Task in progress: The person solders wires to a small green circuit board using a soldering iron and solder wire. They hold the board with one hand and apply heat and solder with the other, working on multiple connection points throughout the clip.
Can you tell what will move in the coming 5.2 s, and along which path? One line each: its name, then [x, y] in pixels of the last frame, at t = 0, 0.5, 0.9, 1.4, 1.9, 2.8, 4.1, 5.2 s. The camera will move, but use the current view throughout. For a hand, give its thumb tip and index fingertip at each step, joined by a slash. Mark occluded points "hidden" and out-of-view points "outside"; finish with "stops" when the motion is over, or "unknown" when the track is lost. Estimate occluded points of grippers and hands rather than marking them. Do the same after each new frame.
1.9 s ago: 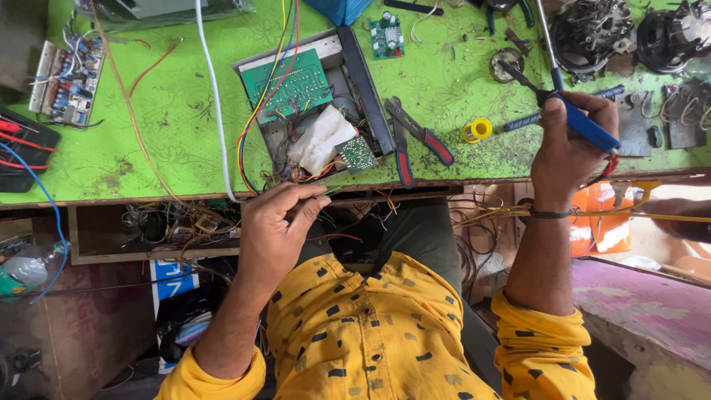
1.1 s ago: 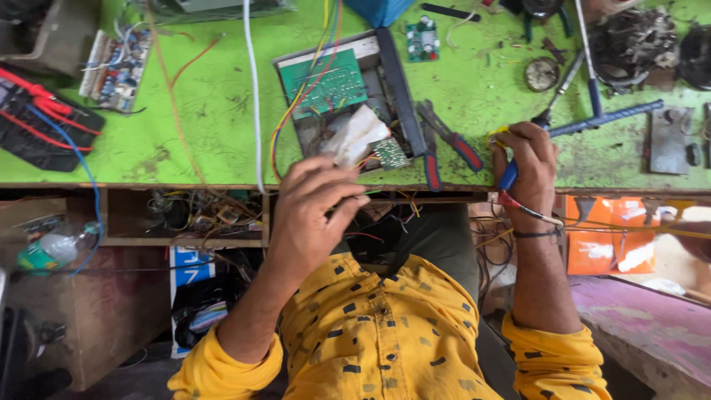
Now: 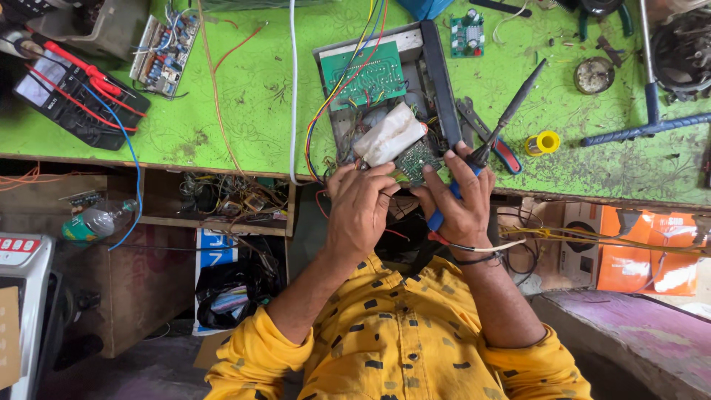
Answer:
blue-handled soldering iron: [483, 153] [487, 154] [484, 155] [483, 155] [484, 155] [651, 257] [629, 233] [516, 240]
thin yellow-green wire: hidden hidden hidden [383, 188] [382, 192] [382, 190] [381, 190] [404, 176]
left hand: [395, 187]/[390, 180] [406, 183]/[402, 174] [401, 181]/[399, 164] [406, 178]/[401, 174] [405, 184]/[394, 183] stops
right hand: [413, 189]/[426, 171] [413, 186]/[430, 170] [413, 186]/[431, 170] [412, 186]/[428, 168] [410, 191]/[429, 170] [684, 274]/[681, 265] [657, 247]/[659, 241] [529, 256]/[538, 241]

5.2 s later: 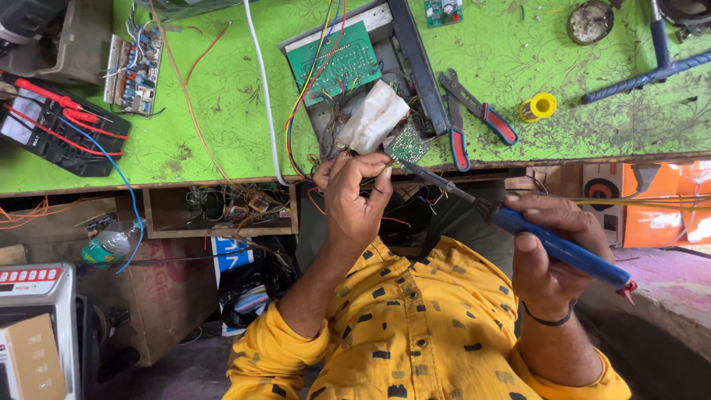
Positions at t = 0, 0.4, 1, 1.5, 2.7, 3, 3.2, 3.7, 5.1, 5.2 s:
blue-handled soldering iron: [511, 220] [506, 217] [504, 226] [493, 229] outside outside outside hidden [488, 229] [487, 228]
thin yellow-green wire: [390, 164] [388, 164] [388, 164] [389, 164] [383, 164] [382, 164] [383, 164] [386, 165] [364, 184] [364, 184]
right hand: [524, 236]/[535, 218] [522, 230]/[532, 215] [509, 243]/[523, 225] [497, 245]/[509, 230] outside [703, 181]/outside [700, 161]/outside unknown

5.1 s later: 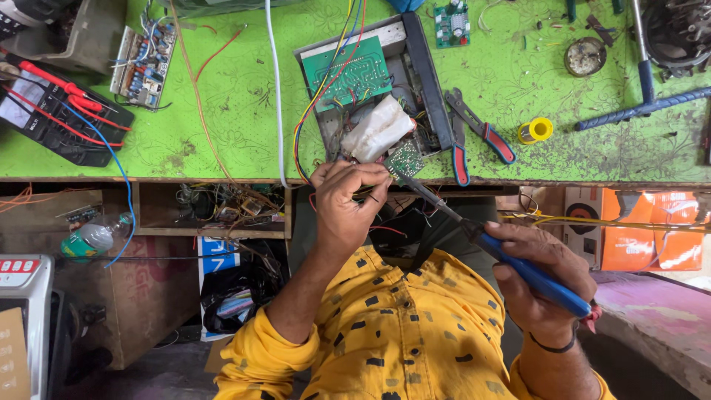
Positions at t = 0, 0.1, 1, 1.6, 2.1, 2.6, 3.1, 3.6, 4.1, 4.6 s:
blue-handled soldering iron: [489, 241] [488, 241] [482, 242] [484, 244] [485, 244] [491, 245] [497, 246] [486, 247] [498, 205] [436, 141]
right hand: [494, 263]/[508, 246] [493, 263]/[507, 246] [485, 265]/[497, 252] [487, 266]/[498, 254] [488, 267]/[499, 255] [498, 270]/[510, 258] [501, 270]/[515, 252] [484, 270]/[507, 261] [467, 243]/[463, 238] [405, 192]/[394, 181]

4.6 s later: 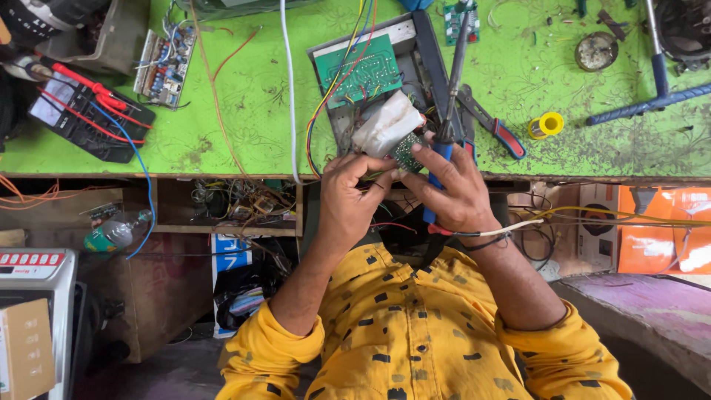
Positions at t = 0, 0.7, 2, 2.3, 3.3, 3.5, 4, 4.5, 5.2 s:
blue-handled soldering iron: [446, 136] [503, 241] [486, 236] [487, 236] [485, 238] [487, 237] [504, 228] [493, 229] [453, 88]
thin yellow-green wire: [375, 174] [376, 171] [375, 172] [376, 173] [375, 173] [375, 173] [375, 173] [375, 173] [365, 161]
left hand: [394, 173]/[390, 166] [392, 169]/[386, 165] [393, 171]/[386, 168] [393, 173]/[386, 170] [392, 176]/[387, 169] [391, 175]/[386, 168] [390, 175]/[386, 168] [390, 173]/[386, 168] [382, 160]/[376, 147]
right hand: [415, 186]/[404, 175] [510, 270]/[530, 255] [490, 263]/[506, 246] [492, 262]/[510, 247] [489, 266]/[506, 250] [494, 265]/[511, 249] [505, 260]/[525, 248] [478, 254]/[485, 247] [402, 168]/[411, 126]

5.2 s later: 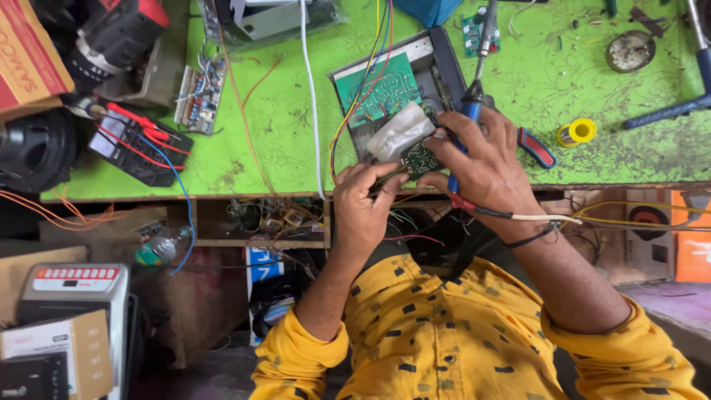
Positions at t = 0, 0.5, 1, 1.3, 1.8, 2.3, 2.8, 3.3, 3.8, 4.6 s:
blue-handled soldering iron: [472, 102] [541, 165] [704, 170] [703, 94] [546, 238] [501, 232] [498, 233] [496, 230] [501, 233] [533, 236]
right hand: [424, 184]/[431, 142] [503, 204]/[509, 183] outside outside [577, 246]/[593, 242] [516, 242]/[533, 235] [510, 244]/[530, 236] [511, 242]/[529, 235] [517, 245]/[533, 236] [548, 247]/[568, 244]

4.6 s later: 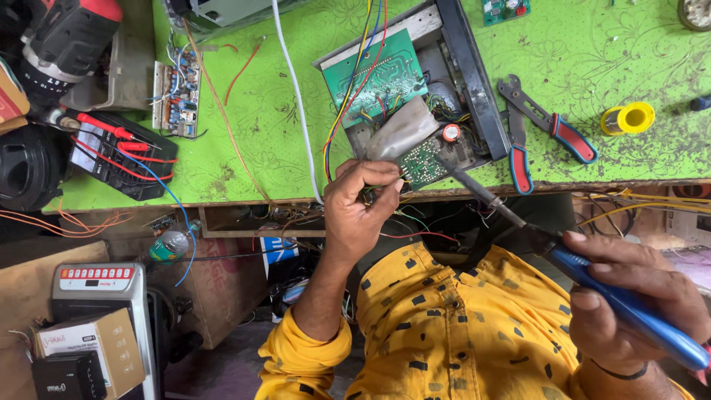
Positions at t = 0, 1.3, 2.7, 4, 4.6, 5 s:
blue-handled soldering iron: [564, 257] outside outside [564, 174] [556, 177] [555, 176]
thin yellow-green wire: [381, 190] [388, 182] [391, 181] [401, 183] [403, 178] [404, 177]
left hand: [398, 183]/[391, 179] [367, 195]/[374, 187] [385, 198]/[385, 190] [420, 202]/[410, 194] [429, 204]/[420, 196] [433, 205]/[421, 197]
right hand: [584, 275]/[609, 268] outside outside [612, 169]/[596, 166] [603, 172]/[591, 171] [602, 171]/[589, 168]

